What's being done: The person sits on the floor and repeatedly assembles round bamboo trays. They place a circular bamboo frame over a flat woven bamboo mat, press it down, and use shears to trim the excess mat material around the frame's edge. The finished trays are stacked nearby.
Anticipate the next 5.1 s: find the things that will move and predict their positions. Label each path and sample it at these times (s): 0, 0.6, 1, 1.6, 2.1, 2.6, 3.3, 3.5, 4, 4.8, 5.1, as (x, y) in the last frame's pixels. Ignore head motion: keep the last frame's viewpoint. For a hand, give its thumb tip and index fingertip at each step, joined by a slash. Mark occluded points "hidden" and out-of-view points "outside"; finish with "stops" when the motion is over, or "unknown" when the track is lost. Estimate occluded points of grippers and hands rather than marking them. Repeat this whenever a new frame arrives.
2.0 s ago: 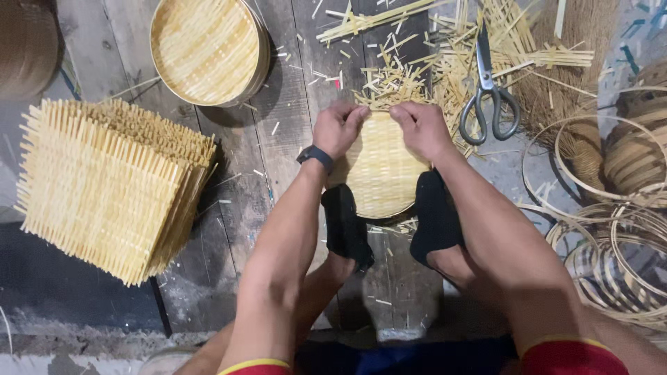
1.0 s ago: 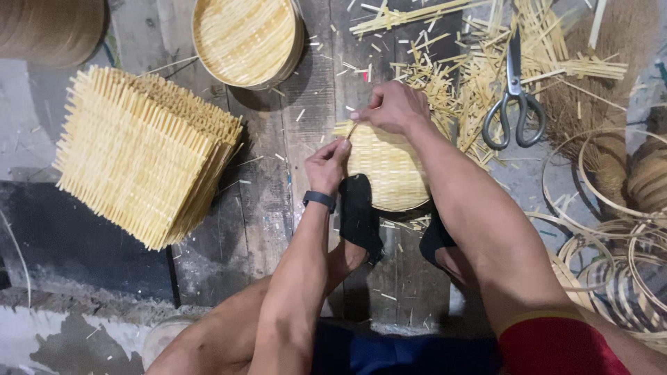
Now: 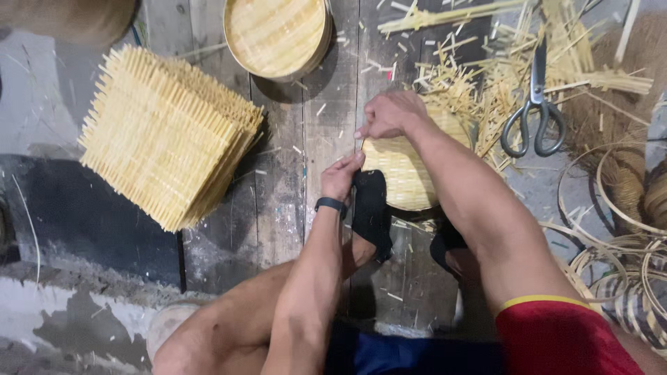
round woven bamboo tray: (413, 159) (422, 156) (422, 156) (422, 156) (422, 156) (422, 156) (409, 194) (402, 183) (416, 128) (416, 139) (424, 148)
round wooden mold: hidden hidden hidden hidden hidden hidden hidden hidden (417, 129) (421, 139) (426, 148)
left hand: (360, 156)/(362, 156) (413, 195)/(428, 170) (425, 199)/(441, 166) (407, 193)/(420, 159) (406, 205)/(426, 170) (406, 226)/(404, 205) (376, 198)/(363, 183) (355, 175)/(352, 171) (351, 145)/(353, 130) (328, 149)/(324, 140) (362, 142)/(357, 134)
right hand: (359, 139)/(377, 127) (401, 218)/(413, 199) (388, 217)/(394, 215) (370, 232)/(362, 217) (367, 238)/(356, 216) (475, 261)/(468, 240) (485, 239)/(489, 220) (448, 198)/(459, 184) (507, 138)/(483, 133) (411, 171)/(404, 135) (415, 166)/(421, 130)

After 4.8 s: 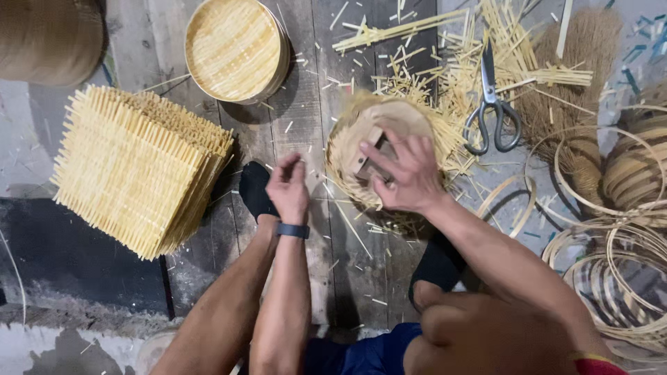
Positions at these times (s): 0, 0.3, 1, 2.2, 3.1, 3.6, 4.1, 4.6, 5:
round wooden mold: (384, 149) (393, 156) (391, 154) (394, 153) (388, 158) (387, 155) (391, 158) stops
large metal shears: (490, 100) (490, 100) (481, 145) (429, 125) (429, 131) (434, 132) (430, 131) (432, 131) (442, 132)
left hand: (301, 165)/(297, 157) (330, 157)/(325, 149) (397, 185)/(387, 133) (394, 179)/(383, 140) (380, 177)/(384, 137) (390, 179)/(373, 129) (392, 187)/(387, 131) (395, 187)/(395, 133) (409, 182)/(366, 131)
right hand: (379, 180)/(365, 147) (385, 175)/(386, 140) (476, 162)/(491, 154) (459, 135)/(468, 118) (453, 141)/(465, 132) (456, 142)/(473, 132) (446, 149)/(468, 127) (446, 145)/(466, 121) (454, 144)/(465, 122)

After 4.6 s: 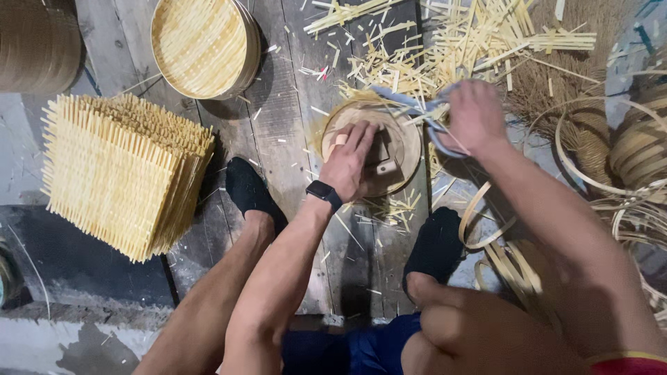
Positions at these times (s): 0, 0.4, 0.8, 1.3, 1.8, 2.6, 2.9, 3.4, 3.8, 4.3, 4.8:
round woven bamboo tray: (370, 148) (373, 142) (371, 144) (368, 143) (372, 142) (372, 147) (373, 150) (375, 160) (379, 157) (381, 158) (380, 141)
round wooden mold: (373, 149) (373, 145) (373, 144) (370, 142) (373, 143) (373, 148) (372, 154) (374, 164) (377, 161) (379, 161) (379, 142)
large metal shears: (425, 108) (436, 109) (442, 108) (433, 105) (429, 101) (474, 75) (495, 47) stops
left hand: (377, 179)/(371, 123) (392, 172)/(342, 122) (379, 179)/(354, 115) (397, 150)/(366, 120) (390, 171)/(383, 131) (380, 156)/(382, 126) (351, 110)/(348, 109) (363, 114)/(358, 110) (334, 128)/(332, 131) (336, 160)/(332, 162) (356, 176)/(360, 180)
right hand: (438, 125)/(458, 96) (447, 124)/(459, 97) (461, 125)/(472, 108) (444, 116)/(460, 94) (451, 117)/(463, 88) (461, 91)/(500, 77) (429, 124)/(432, 114) (416, 142)/(424, 140) (421, 159)/(428, 155) (426, 158)/(432, 159) (418, 163)/(419, 168)

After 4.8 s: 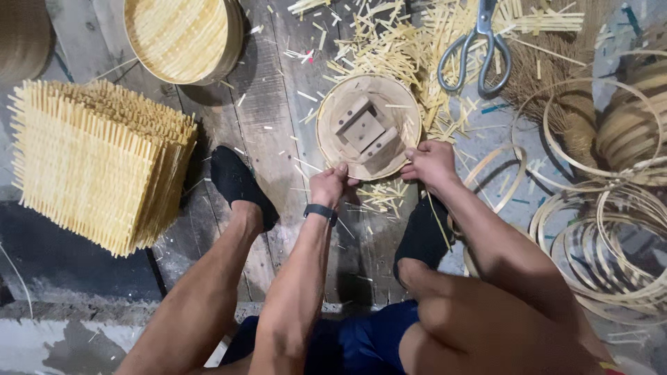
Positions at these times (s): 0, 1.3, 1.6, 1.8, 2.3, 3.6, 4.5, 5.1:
round woven bamboo tray: (369, 127) (377, 105) (374, 105) (343, 114) (270, 109) (354, 84) (184, 27) (184, 18)
round wooden mold: (368, 128) (386, 114) (384, 112) (393, 128) (364, 132) (369, 139) stops
left hand: (344, 163)/(349, 168) (352, 98)/(351, 84) (345, 92)/(349, 90) (294, 89)/(297, 91) (180, 94)/(209, 96) (357, 159)/(362, 140) (217, 87)/(213, 68) (153, 194)/(117, 179)
right hand: (407, 149)/(408, 154) (373, 160)/(388, 98) (374, 160)/(387, 100) (397, 174)/(425, 101) (400, 143)/(398, 110) (405, 187)/(403, 183) stops

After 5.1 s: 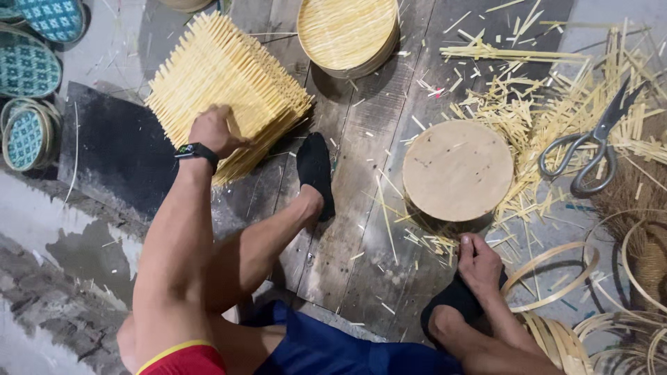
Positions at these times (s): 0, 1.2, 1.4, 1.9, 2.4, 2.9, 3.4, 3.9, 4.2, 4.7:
square woven bamboo mat: (217, 94) (468, 166) (465, 162) (467, 171) stops
thin bamboo hoop: hidden hidden hidden outside (660, 191) (524, 156) (519, 164) (517, 199) (499, 192) (468, 173)
thin bamboo hoop: (549, 277) (549, 277) (549, 277) (549, 277) (549, 277) (556, 276) (605, 298) stops
left hand: (251, 145)/(228, 119) (407, 158)/(400, 151) (405, 156)/(398, 151) (392, 130)/(374, 116) (533, 135)/(546, 132) (440, 128)/(451, 137) (426, 146)/(434, 157) (414, 153)/(430, 164) (427, 135)/(420, 163) (415, 149)/(415, 139)
right hand: (465, 238)/(463, 237) (509, 182)/(519, 171) (524, 181)/(539, 174) outside outside (522, 276)/(583, 284) outside (660, 185)/(615, 211) (633, 158)/(625, 200) (531, 181)/(537, 175)

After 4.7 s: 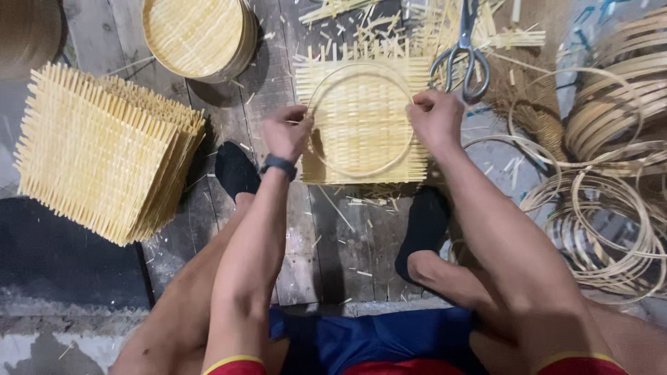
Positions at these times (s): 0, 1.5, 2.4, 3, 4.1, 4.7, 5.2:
round wooden mold: hidden hidden hidden hidden hidden (370, 143) (364, 127)
square woven bamboo mat: (362, 121) (362, 121) (369, 124) (369, 126) (381, 157) (376, 146) (370, 130)
thin bamboo hoop: (362, 121) (366, 125) (369, 124) (370, 125) hidden (376, 146) (370, 129)
left hand: (308, 118)/(304, 109) (315, 131)/(307, 123) (357, 68)/(351, 79) (327, 95)/(312, 89) (259, 140)/(250, 131) (295, 168)/(288, 162) (282, 138)/(278, 135)
right hand: (412, 106)/(415, 99) (406, 115)/(412, 99) (381, 68)/(390, 85) (336, 74)/(349, 79) (374, 174)/(359, 164) (349, 161)/(389, 105) (346, 141)/(364, 104)

